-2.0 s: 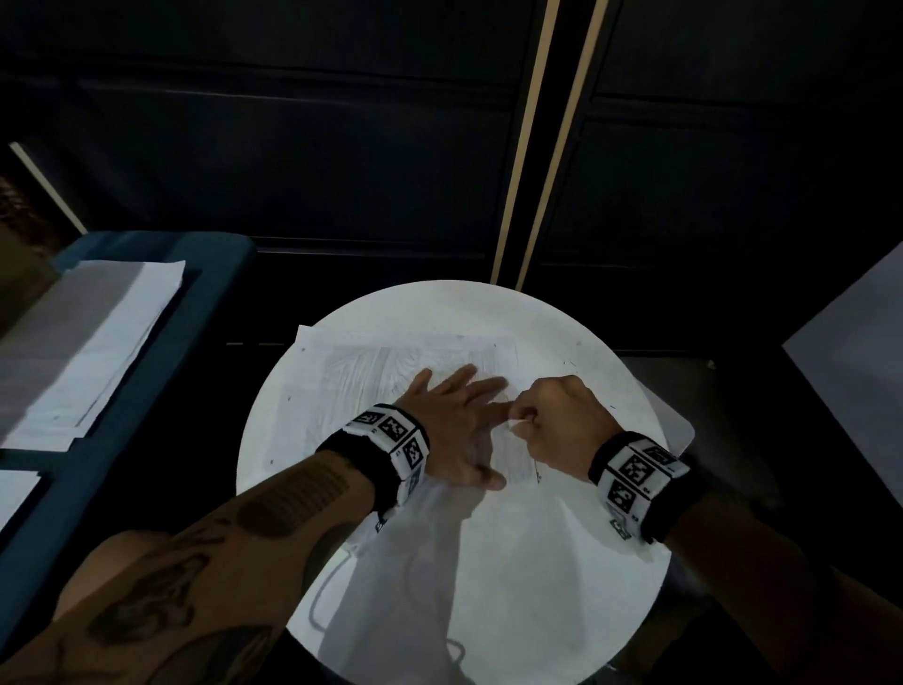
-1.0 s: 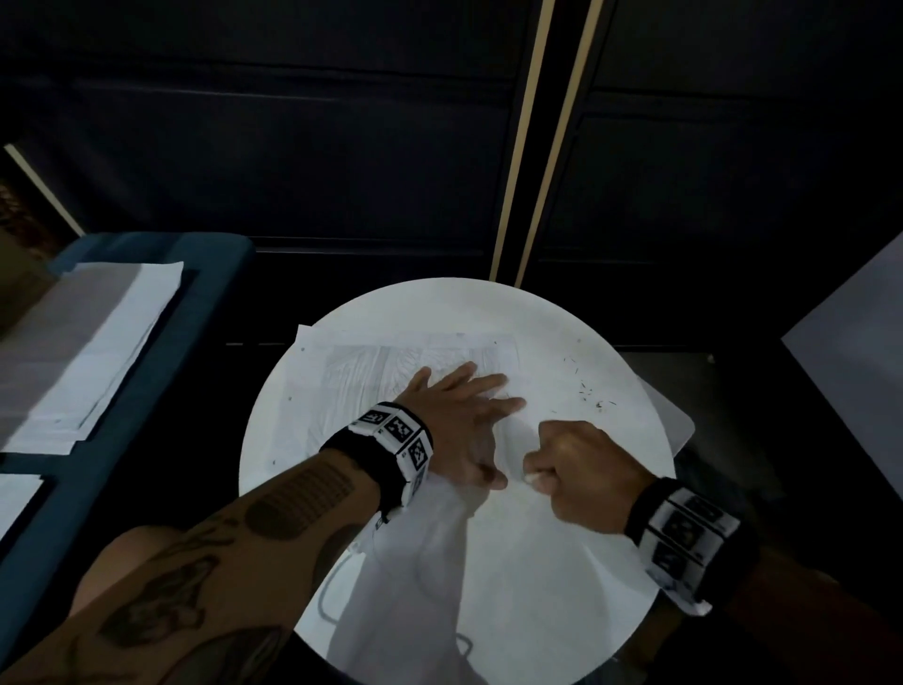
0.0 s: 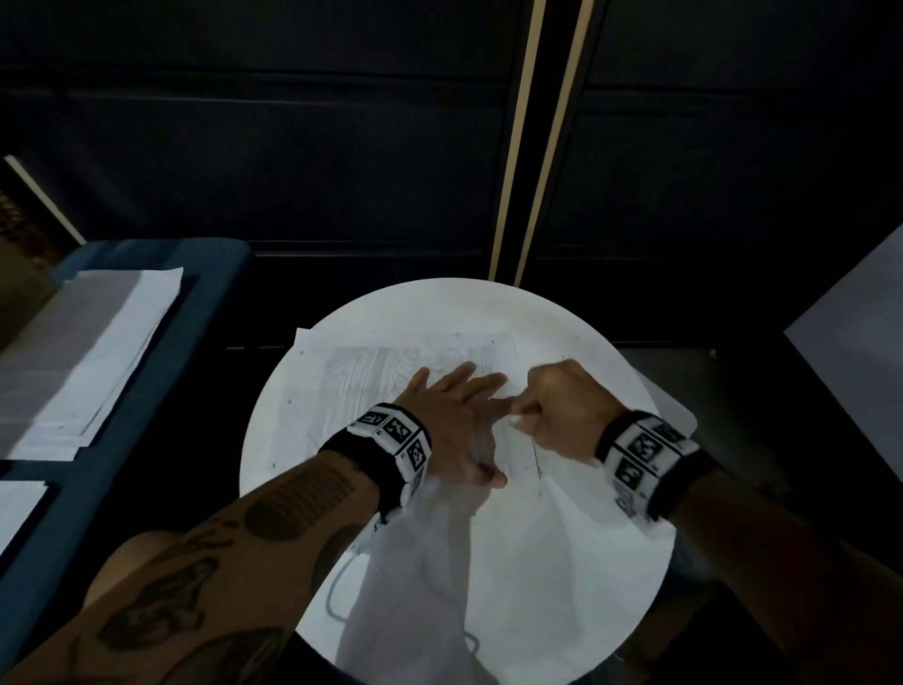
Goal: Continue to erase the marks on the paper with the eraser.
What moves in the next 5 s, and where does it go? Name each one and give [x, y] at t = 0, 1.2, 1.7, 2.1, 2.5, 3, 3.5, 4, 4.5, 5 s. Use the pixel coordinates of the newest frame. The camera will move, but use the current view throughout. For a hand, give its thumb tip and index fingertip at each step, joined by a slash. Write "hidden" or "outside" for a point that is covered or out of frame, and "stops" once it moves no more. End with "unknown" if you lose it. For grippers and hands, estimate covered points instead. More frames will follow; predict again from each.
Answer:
pencil-marked sheet of paper: [395, 403] [395, 403] [395, 403] [394, 406] [392, 410] [391, 410] [391, 410] [391, 410] [391, 414] [403, 428]
small white eraser: [514, 418] [516, 430] [515, 429] [533, 432] [513, 403] [508, 443] [502, 408] [504, 410] [539, 406] [570, 422]
left hand: [505, 479]/[519, 393] [504, 481]/[522, 394] [504, 481]/[520, 393] [500, 492]/[498, 383] [516, 480]/[510, 378] [508, 485]/[509, 378] [509, 483]/[510, 376] [507, 493]/[513, 379] [504, 491]/[508, 375] [568, 444]/[560, 413]
right hand: [518, 417]/[527, 435] [523, 429]/[527, 449] [522, 427]/[532, 446] [538, 438]/[535, 437] [516, 407]/[520, 412] [519, 441]/[535, 462] [507, 404]/[523, 427] [510, 408]/[524, 423] [540, 416]/[539, 414] [573, 430]/[568, 438]

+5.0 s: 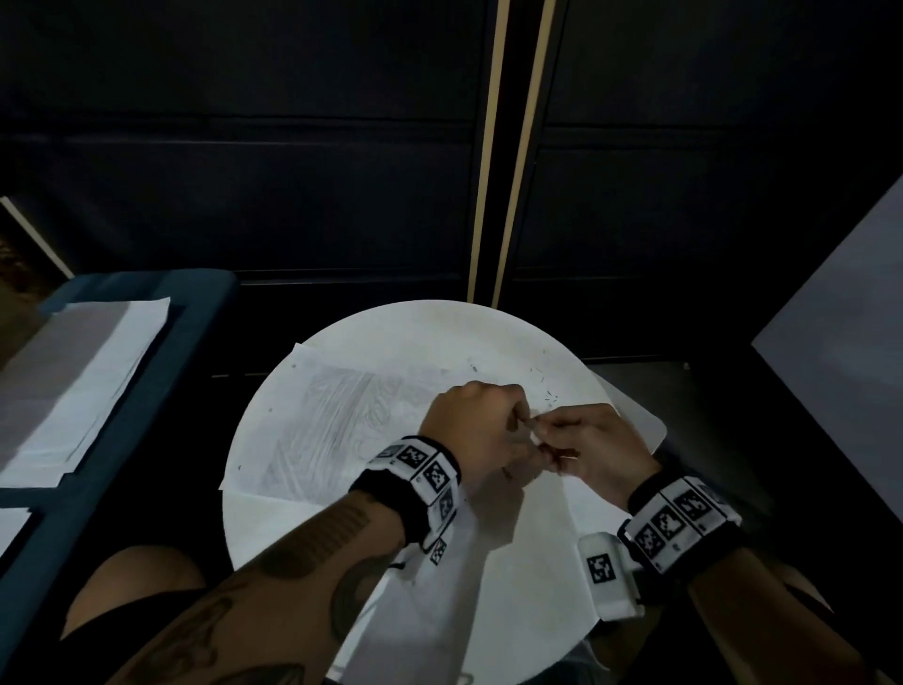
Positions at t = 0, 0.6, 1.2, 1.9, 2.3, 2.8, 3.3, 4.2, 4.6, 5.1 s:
pencil-marked sheet of paper: [378, 438] [377, 435] [378, 437] [360, 436] [359, 435] [359, 435] [357, 433] [360, 437] [359, 434] [352, 441]
small white eraser: [535, 428] [527, 434] [519, 440] [463, 423] [477, 398] [484, 374] [452, 356] [517, 355] [514, 371] [570, 410]
left hand: [532, 448]/[525, 420] [522, 428]/[512, 426] [317, 410]/[213, 381] [293, 430]/[234, 451] [292, 431]/[237, 453] [290, 430]/[237, 448] [290, 431]/[233, 442] [291, 430]/[232, 432] [292, 429]/[234, 433] [250, 416]/[235, 421]
right hand: [538, 435]/[533, 442] [558, 451]/[556, 453] [524, 443]/[523, 446] [462, 434]/[463, 431] [478, 408]/[478, 400] [480, 380]/[473, 372] [455, 371]/[450, 358] [514, 356]/[507, 352] [510, 375]/[503, 365] [569, 408]/[566, 405]

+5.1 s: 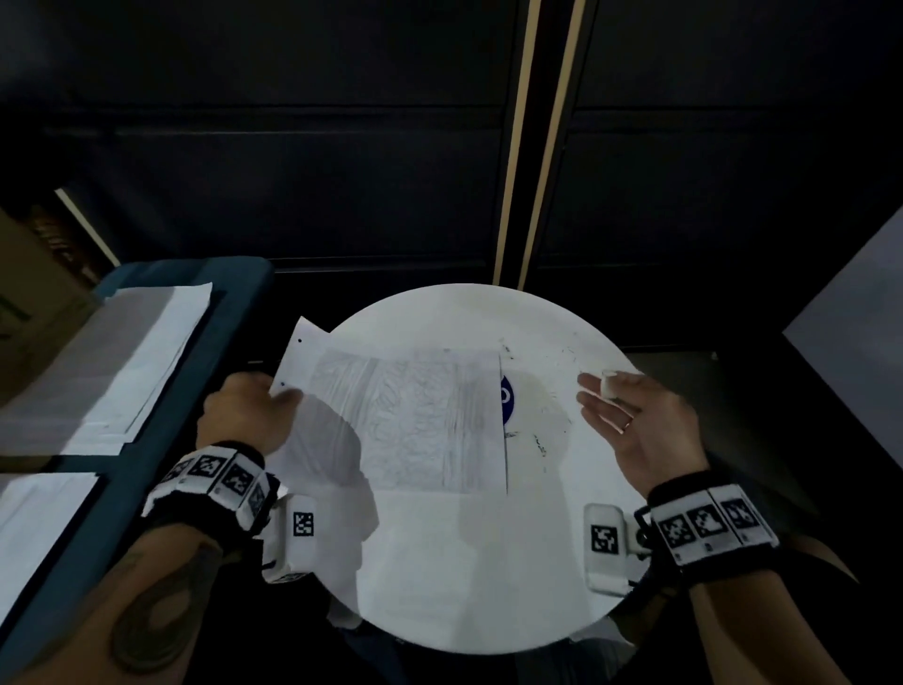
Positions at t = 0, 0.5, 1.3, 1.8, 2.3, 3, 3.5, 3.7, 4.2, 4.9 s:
pencil-marked sheet of paper: [391, 415] [411, 382] [420, 459] [344, 498] [338, 479] [335, 466] [352, 459] [402, 459] [410, 465] [411, 465]
small white eraser: [607, 386] [558, 433] [562, 440] [563, 438] [512, 419] [582, 373] [565, 368] [571, 369] [541, 423] [529, 432]
left hand: [297, 390]/[282, 395] [310, 397]/[315, 417] [475, 477]/[491, 442] [405, 523]/[438, 442] [400, 477]/[422, 400] [391, 472]/[394, 387] [413, 455]/[414, 379] [464, 458]/[477, 389] [492, 487]/[524, 407] [491, 490]/[525, 412]
right hand: [606, 384]/[602, 381] [557, 431]/[555, 437] [564, 438]/[563, 442] [559, 439]/[559, 438] [509, 423]/[514, 417] [583, 378]/[583, 373] [560, 373]/[565, 371] [568, 375]/[572, 371] [539, 427]/[541, 430] [528, 435]/[536, 445]

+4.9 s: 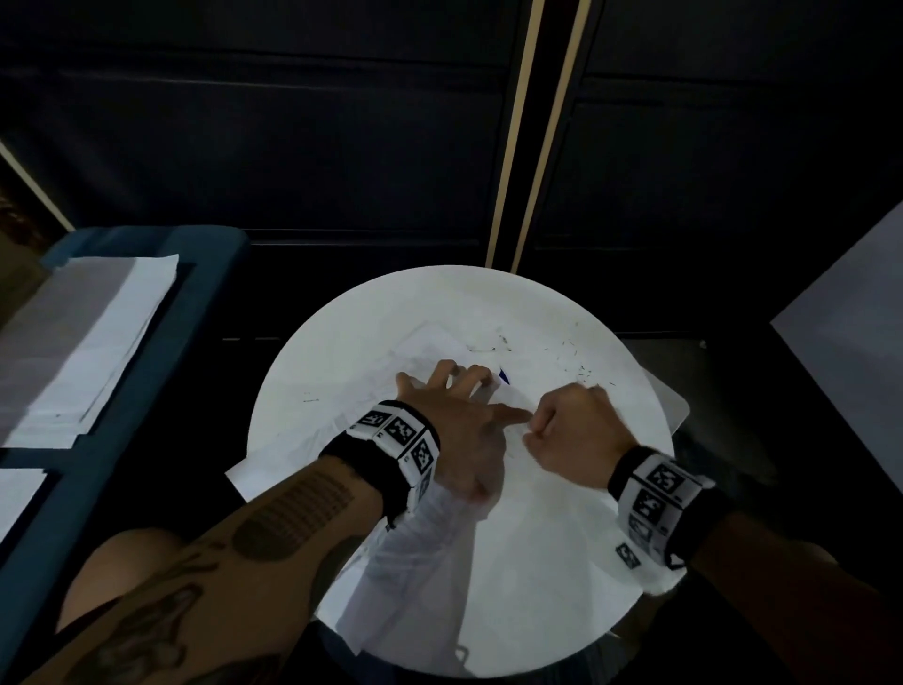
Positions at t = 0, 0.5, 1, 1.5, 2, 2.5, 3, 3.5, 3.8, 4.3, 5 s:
small white eraser: [528, 434] [540, 409] [522, 432] [517, 433] [517, 436] [536, 396] [515, 437] [532, 404] [530, 405] [534, 398] [515, 435]
left hand: [486, 496]/[524, 410] [496, 488]/[532, 397] [495, 488]/[528, 399] [495, 489]/[528, 400] [503, 486]/[520, 392] [500, 484]/[525, 387] stops
right hand: [526, 436]/[536, 448] [543, 412]/[550, 419] [526, 433]/[540, 449] [525, 432]/[540, 446] [523, 438]/[534, 445] [539, 399]/[555, 408] [522, 441]/[533, 453] [535, 408]/[551, 419] [533, 411]/[549, 420] [540, 402]/[555, 414] [522, 438]/[531, 447]

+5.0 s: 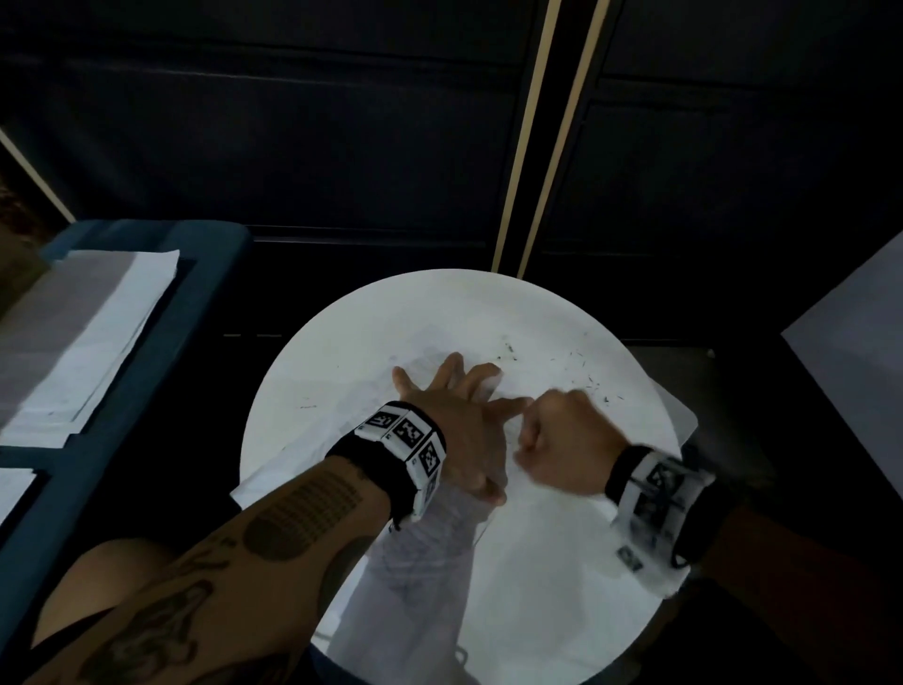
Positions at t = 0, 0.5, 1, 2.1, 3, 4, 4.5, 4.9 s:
pencil-marked sheet of paper: [399, 477] [399, 478] [400, 460] [405, 459] [405, 459] [414, 444] stops
small white eraser: [519, 451] [534, 432] [505, 452] [527, 423] [518, 430] [520, 421] [492, 457] [511, 431]
left hand: [503, 499]/[527, 396] [506, 498]/[532, 397] [503, 499]/[517, 400] [502, 498]/[518, 394] [502, 496]/[517, 394] [489, 501]/[509, 408] [487, 503]/[512, 403] [490, 502]/[515, 402]
right hand: [526, 453]/[535, 464] [535, 437]/[546, 447] [505, 453]/[521, 469] [529, 423]/[544, 439] [518, 431]/[530, 440] [524, 426]/[533, 432] [498, 461]/[512, 476] [515, 435]/[527, 446]

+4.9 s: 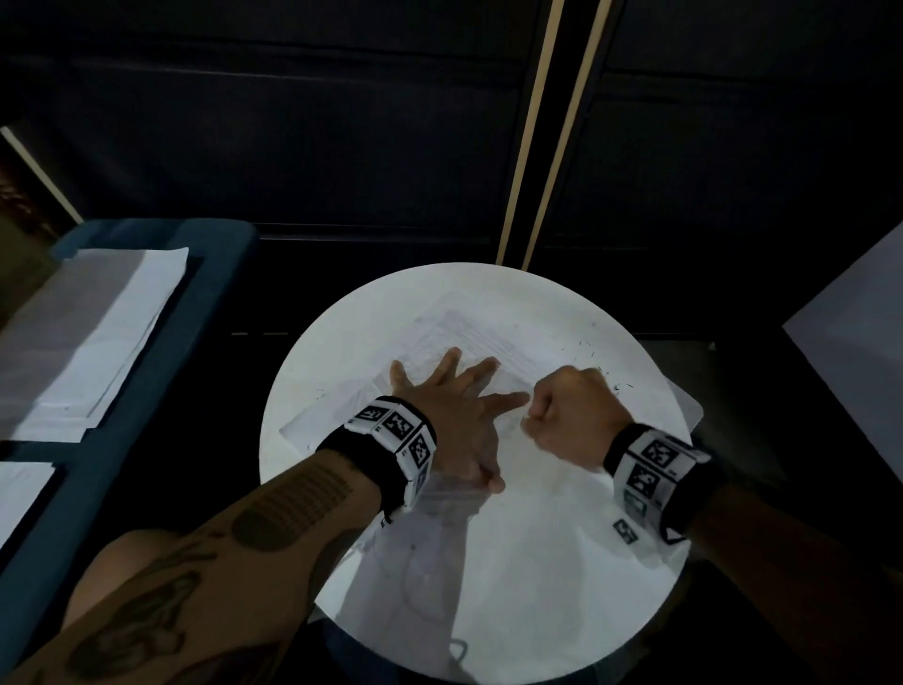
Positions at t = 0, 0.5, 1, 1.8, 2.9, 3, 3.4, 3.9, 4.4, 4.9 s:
small white eraser: [525, 418] [517, 439] [499, 461] [503, 448] [528, 403] [507, 439] [501, 453] [515, 439] [520, 415] [494, 451]
left hand: [506, 489]/[527, 391] [506, 489]/[525, 390] [502, 488]/[524, 391] [502, 488]/[523, 390] [495, 497]/[513, 391] [486, 504]/[514, 391] stops
right hand: [529, 423]/[542, 433] [524, 445]/[540, 459] [508, 463]/[519, 477] [509, 449]/[523, 460] [534, 406]/[547, 418] [512, 442]/[522, 452] [504, 453]/[520, 466] [515, 443]/[531, 454] [526, 416]/[540, 431] [500, 451]/[510, 465]

